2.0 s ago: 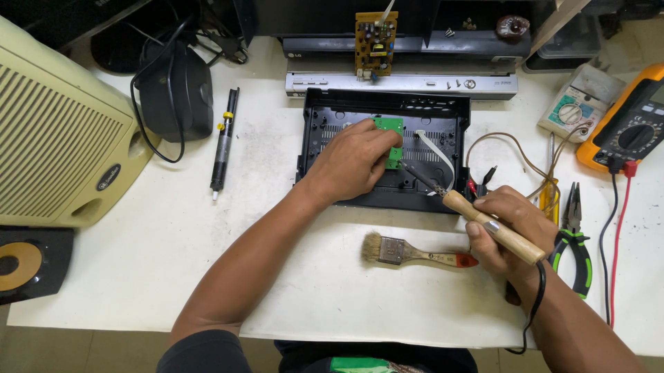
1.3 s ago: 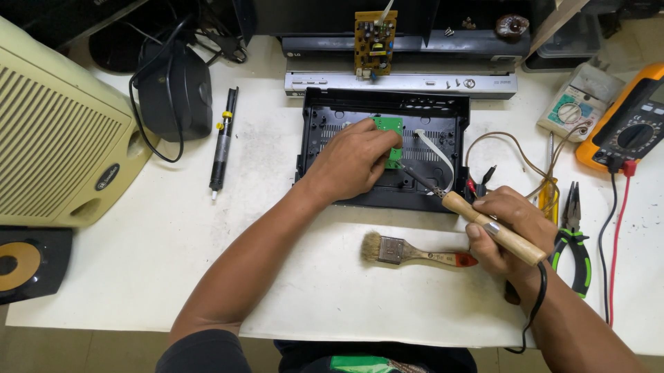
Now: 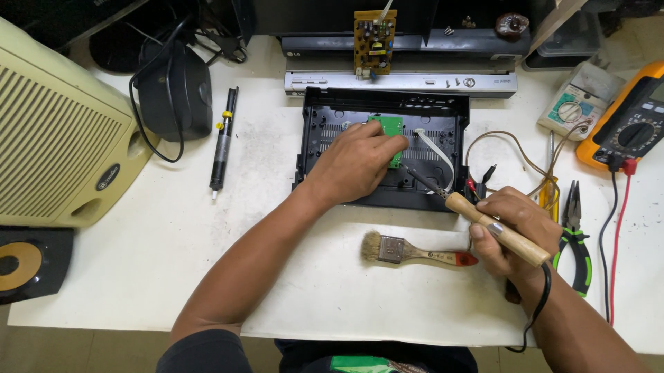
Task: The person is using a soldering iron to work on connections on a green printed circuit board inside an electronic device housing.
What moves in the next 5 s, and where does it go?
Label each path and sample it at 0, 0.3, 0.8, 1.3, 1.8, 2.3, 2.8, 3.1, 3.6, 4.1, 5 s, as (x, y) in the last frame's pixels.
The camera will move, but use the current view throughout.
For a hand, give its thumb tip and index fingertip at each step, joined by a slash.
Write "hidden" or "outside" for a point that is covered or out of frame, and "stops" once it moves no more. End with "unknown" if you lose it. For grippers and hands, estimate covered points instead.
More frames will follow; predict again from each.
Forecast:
left hand: (384, 154)/(403, 146) (383, 152)/(403, 147) (384, 152)/(404, 140) (385, 152)/(407, 137) (382, 152)/(400, 135) (381, 151)/(403, 133) (381, 156)/(400, 136) (380, 154)/(400, 135) (381, 156)/(399, 136) (381, 155)/(400, 138) (382, 149)/(394, 132)

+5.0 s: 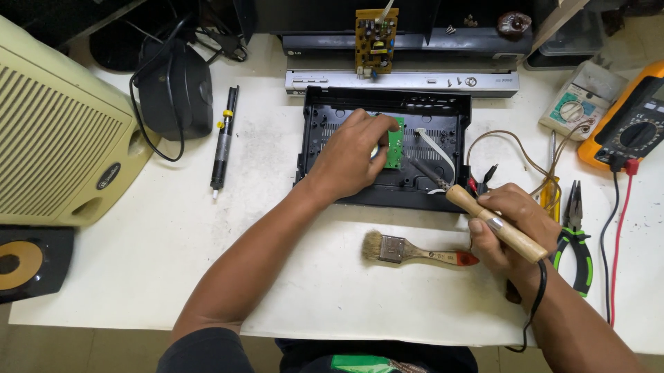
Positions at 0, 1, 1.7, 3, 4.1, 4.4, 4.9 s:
wooden-handled soldering iron: (479, 210) (483, 202) (483, 201) (473, 197) stops
left hand: (383, 149)/(395, 132) (351, 91)/(356, 96) (330, 76)/(337, 81) (381, 130)/(393, 122) (378, 135)/(379, 140) stops
right hand: (478, 216)/(482, 203) (485, 212)/(493, 193) (485, 210)/(492, 193) (474, 205)/(483, 192) stops

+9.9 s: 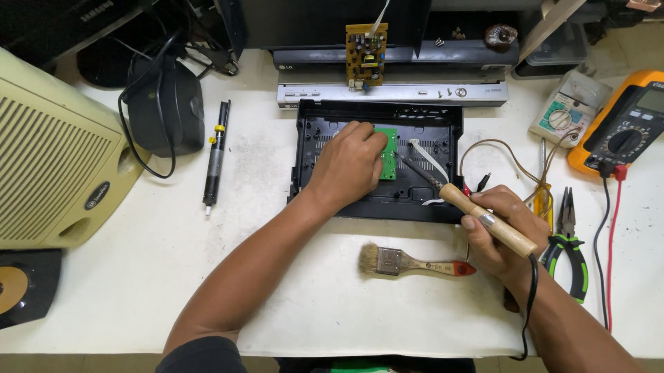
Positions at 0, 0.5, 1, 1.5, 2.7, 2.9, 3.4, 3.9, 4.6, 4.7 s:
wooden-handled soldering iron: (470, 208) (469, 208) (469, 208) (469, 207) (475, 208) (477, 208) (482, 206) (489, 213) stops
left hand: (371, 153)/(373, 154) (370, 152)/(371, 155) (371, 152)/(372, 155) (372, 152)/(374, 152) (377, 145)/(379, 147) (374, 139)/(378, 138) (371, 141)/(375, 144) (375, 130)/(374, 127) (364, 145)/(364, 142) (365, 144)/(367, 142)
right hand: (471, 214)/(475, 198) (472, 214)/(476, 199) (471, 215)/(476, 198) (472, 214)/(476, 198) (475, 214)/(480, 198) (478, 215)/(482, 201) (483, 212)/(487, 198) (490, 220)/(496, 203) (487, 218)/(491, 203) (487, 218)/(490, 204)

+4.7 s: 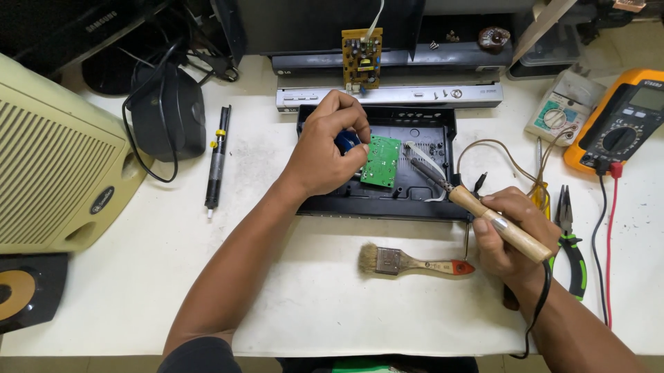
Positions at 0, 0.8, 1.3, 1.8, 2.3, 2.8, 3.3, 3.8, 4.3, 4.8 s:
left hand: (362, 146)/(364, 143) (374, 154)/(382, 149) (371, 155)/(373, 156) (368, 156)/(377, 158) (373, 163)/(376, 167) (376, 163)/(379, 166) stops

